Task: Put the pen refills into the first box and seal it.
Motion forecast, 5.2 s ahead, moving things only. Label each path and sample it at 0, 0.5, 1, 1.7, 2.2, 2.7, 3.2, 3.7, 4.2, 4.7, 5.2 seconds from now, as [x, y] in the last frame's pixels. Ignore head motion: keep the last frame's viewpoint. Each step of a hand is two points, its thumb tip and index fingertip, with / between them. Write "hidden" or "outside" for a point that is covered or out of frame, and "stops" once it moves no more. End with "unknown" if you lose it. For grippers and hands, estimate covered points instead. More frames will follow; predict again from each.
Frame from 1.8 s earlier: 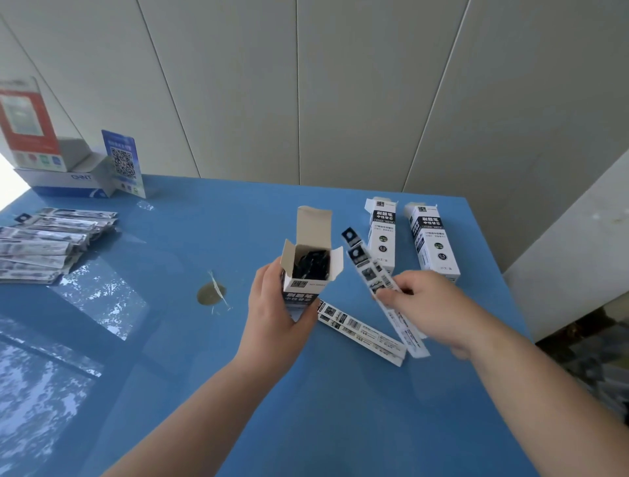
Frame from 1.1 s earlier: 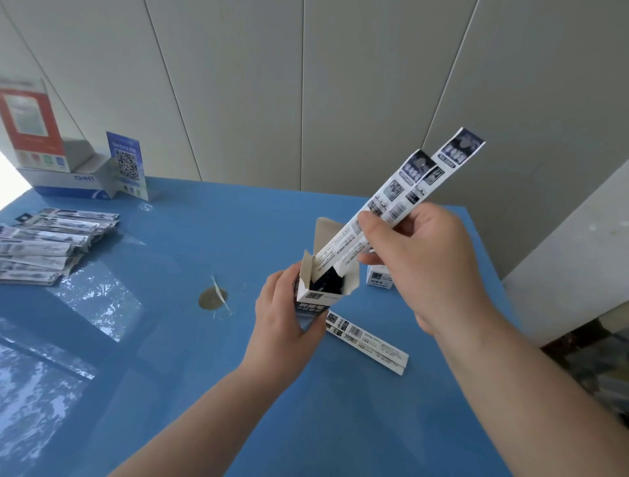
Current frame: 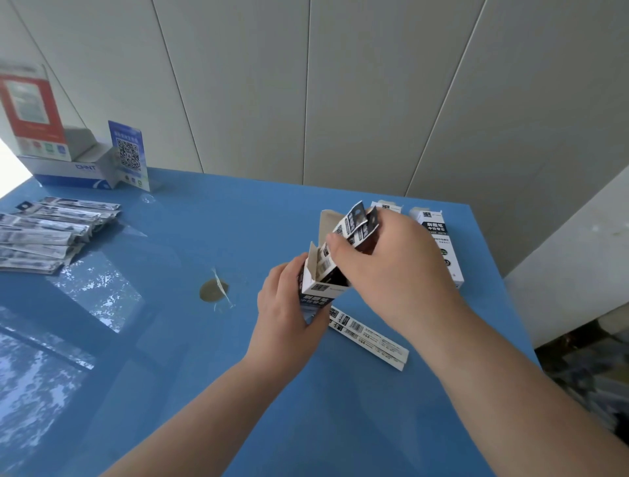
white and black refill box: [320, 284] [317, 282] [316, 284] [305, 278] [313, 280] [312, 278] [314, 280] stops
pair of packaged pen refills: [346, 239] [339, 259] [324, 266] hidden hidden hidden hidden hidden hidden hidden hidden
pair of packaged pen refills: [366, 337] [366, 337] [366, 337] [345, 323] [360, 320] [369, 315] [423, 236] [398, 208] [378, 215] [361, 227] [350, 242]
left hand: [326, 306]/[313, 259] [328, 307]/[312, 256] [325, 306]/[309, 259] [315, 299]/[306, 277] [319, 303]/[313, 275] [318, 302]/[306, 271] [316, 302]/[304, 271] [320, 305]/[307, 262] [320, 304]/[306, 264] [317, 303]/[304, 268] [321, 305]/[309, 259]
right hand: [332, 232]/[356, 254] [317, 253]/[325, 254] [326, 262]/[325, 254] [346, 332]/[363, 336] [378, 337]/[376, 329] [391, 330]/[389, 334] [417, 227]/[407, 236] [383, 213]/[383, 235] [362, 225]/[365, 242] [344, 241]/[364, 268] [333, 259]/[357, 277]

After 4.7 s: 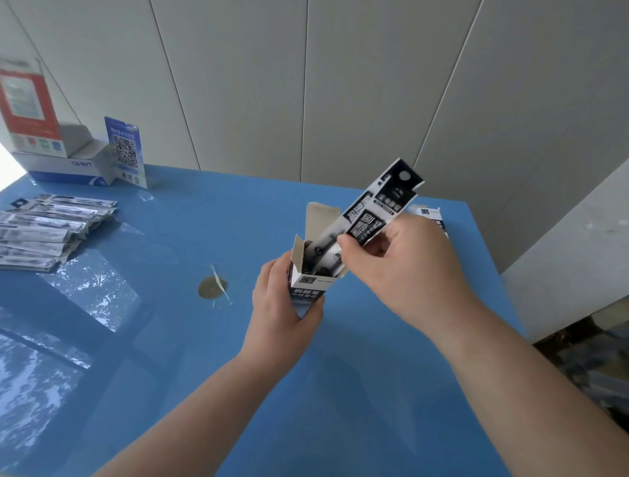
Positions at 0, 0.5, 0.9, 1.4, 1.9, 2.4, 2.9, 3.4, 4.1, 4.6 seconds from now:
white and black refill box: [312, 279] [316, 281] [316, 281] [312, 279] [318, 287] [318, 283] [319, 280] [340, 250] [347, 220] [357, 233]
pair of packaged pen refills: [362, 221] [350, 237] [341, 249] [330, 251] [329, 269] [326, 263] [318, 252] hidden hidden hidden
left hand: [316, 299]/[304, 264] [321, 301]/[308, 255] [320, 302]/[308, 258] [317, 299]/[304, 260] [321, 305]/[314, 262] [322, 302]/[314, 256] [346, 298]/[320, 265] [359, 268]/[347, 242] [370, 243]/[338, 201] [296, 297]/[273, 248]
right hand: [344, 236]/[364, 263] [333, 254]/[357, 272] [317, 263]/[343, 262] [323, 254]/[321, 253] [332, 260]/[342, 267] [326, 263]/[333, 258] [327, 252]/[323, 253] [412, 240]/[407, 237] [456, 289]/[454, 270] [404, 302]/[409, 277]

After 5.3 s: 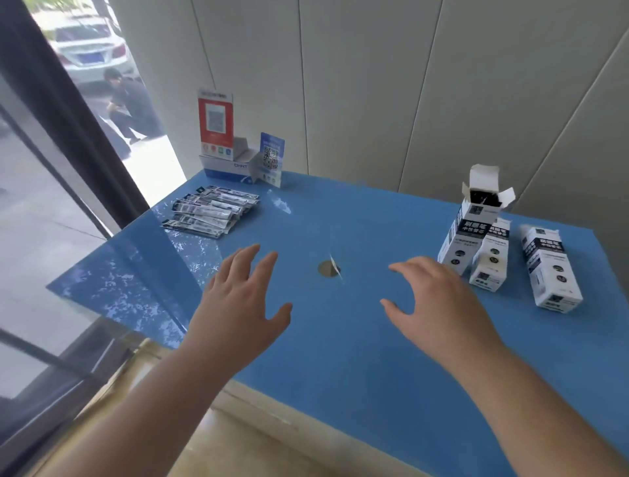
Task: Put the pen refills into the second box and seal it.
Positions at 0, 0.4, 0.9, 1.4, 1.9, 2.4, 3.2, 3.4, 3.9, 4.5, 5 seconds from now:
stack of packaged pen refills: [197, 224] [197, 224] [197, 224] [197, 224] [209, 221] [201, 219] [191, 224] [187, 223] [158, 218] [144, 214] [147, 206]
pair of packaged pen refills: hidden hidden hidden hidden hidden [186, 194] [186, 194] [186, 194] [183, 192] [172, 192] [174, 185]
left hand: [289, 306]/[270, 254] [191, 313]/[169, 258] [111, 278]/[103, 232] [163, 253]/[167, 211] [200, 227]/[215, 201] [187, 220]/[199, 214] [177, 231]/[190, 222] [179, 234]/[187, 224] [150, 227]/[160, 219] [144, 224]/[152, 220] [154, 221]/[148, 216]
right hand: [385, 299]/[392, 265] [290, 292]/[297, 260] [188, 261]/[204, 235] [210, 229]/[224, 210] [222, 221]/[235, 208] [217, 225]/[233, 213] [219, 224]/[232, 213] [221, 226]/[235, 216] [205, 218]/[208, 215] [203, 211]/[206, 219] [205, 205]/[204, 204]

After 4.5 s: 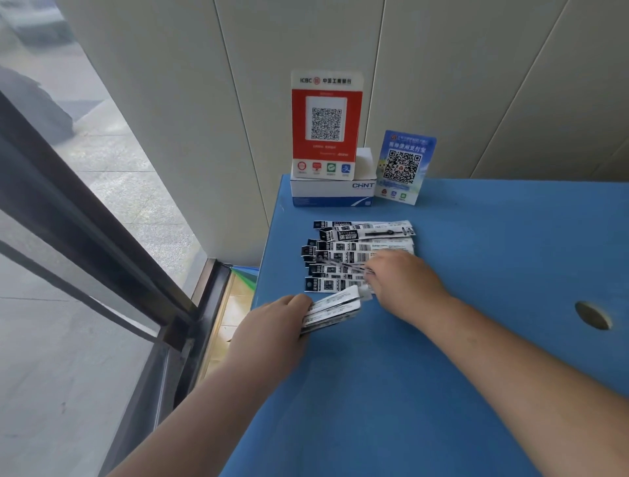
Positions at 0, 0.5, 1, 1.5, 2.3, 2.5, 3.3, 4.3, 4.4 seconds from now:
stack of packaged pen refills: [314, 313] [329, 299] [412, 309] [583, 383] outside outside outside stops
pair of packaged pen refills: [352, 264] [443, 269] outside outside outside outside outside outside outside
left hand: [299, 322]/[308, 312] [311, 312]/[307, 310] [400, 322]/[399, 318] [591, 405]/[601, 419] outside outside outside outside outside
right hand: [367, 272]/[377, 283] [427, 274]/[424, 274] [582, 341]/[584, 334] outside outside outside outside outside outside

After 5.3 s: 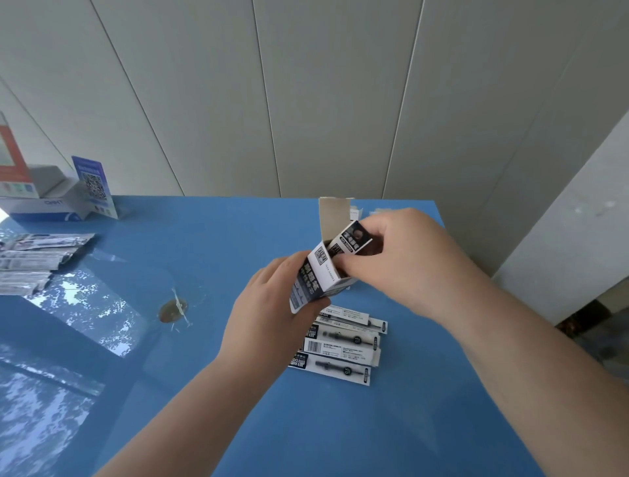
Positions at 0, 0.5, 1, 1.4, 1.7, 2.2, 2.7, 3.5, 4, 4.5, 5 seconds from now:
white and black refill box: [317, 275] [319, 270] [307, 245] [300, 239] [294, 233] [287, 231] [286, 232] [291, 232] [295, 204] stops
white and black refill box: [355, 213] [355, 213] [355, 213] [355, 213] [355, 213] [355, 213] [355, 213] [355, 213] [355, 213] [355, 213] [353, 237]
pair of packaged pen refills: [349, 241] [342, 246] [322, 219] hidden hidden hidden hidden hidden hidden hidden hidden
left hand: [322, 301]/[317, 261] [318, 293]/[313, 252] [314, 267]/[306, 223] [295, 254]/[285, 204] [289, 243]/[286, 204] [277, 212]/[283, 195] [271, 211]/[280, 205] [287, 240]/[283, 200] [289, 214]/[290, 176] [293, 250]/[272, 225] [361, 251]/[334, 248]
right hand: [336, 256]/[356, 266] [329, 257]/[340, 266] [318, 223]/[323, 220] [318, 228]/[329, 209] [302, 221]/[301, 202] [301, 216]/[295, 202] [297, 212]/[295, 194] [322, 229]/[316, 205] [390, 284]/[390, 261] [406, 289]/[408, 265] [441, 303]/[442, 278]

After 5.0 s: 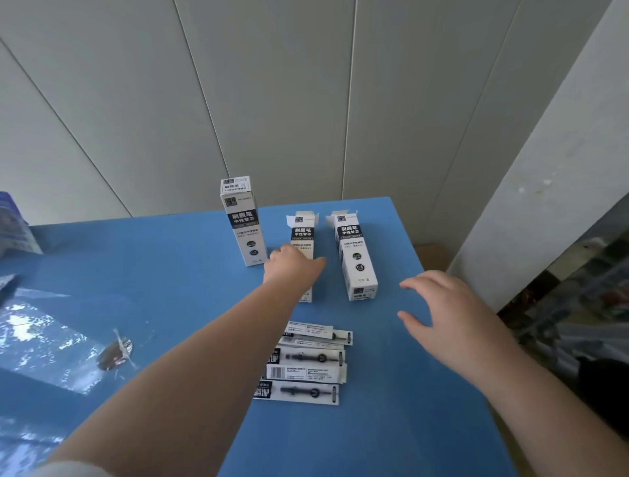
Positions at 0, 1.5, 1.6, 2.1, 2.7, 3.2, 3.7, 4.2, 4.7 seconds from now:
white and black refill box: [303, 254] [127, 376] [129, 383] [155, 389] [204, 380] [194, 383] [186, 384] [192, 380] [188, 378]
pair of packaged pen refills: hidden [274, 337] [272, 338] [285, 319] [261, 314] [234, 341] [224, 346] stops
pair of packaged pen refills: hidden hidden hidden hidden hidden [235, 415] [279, 358] [283, 352] [290, 351]
left hand: [320, 259]/[293, 258] [190, 392]/[139, 339] [192, 400]/[140, 345] [206, 403]/[167, 347] [232, 402]/[188, 353] [230, 397]/[186, 351] [224, 396]/[184, 359] [228, 392]/[187, 356] [224, 390]/[184, 354]
right hand: [401, 310]/[400, 282] [276, 349]/[296, 357] [283, 344]/[297, 359] [274, 321]/[300, 339] [225, 310]/[219, 316] [226, 316]/[241, 305] [288, 366]/[297, 371] [296, 363]/[305, 374] [299, 340]/[314, 350]

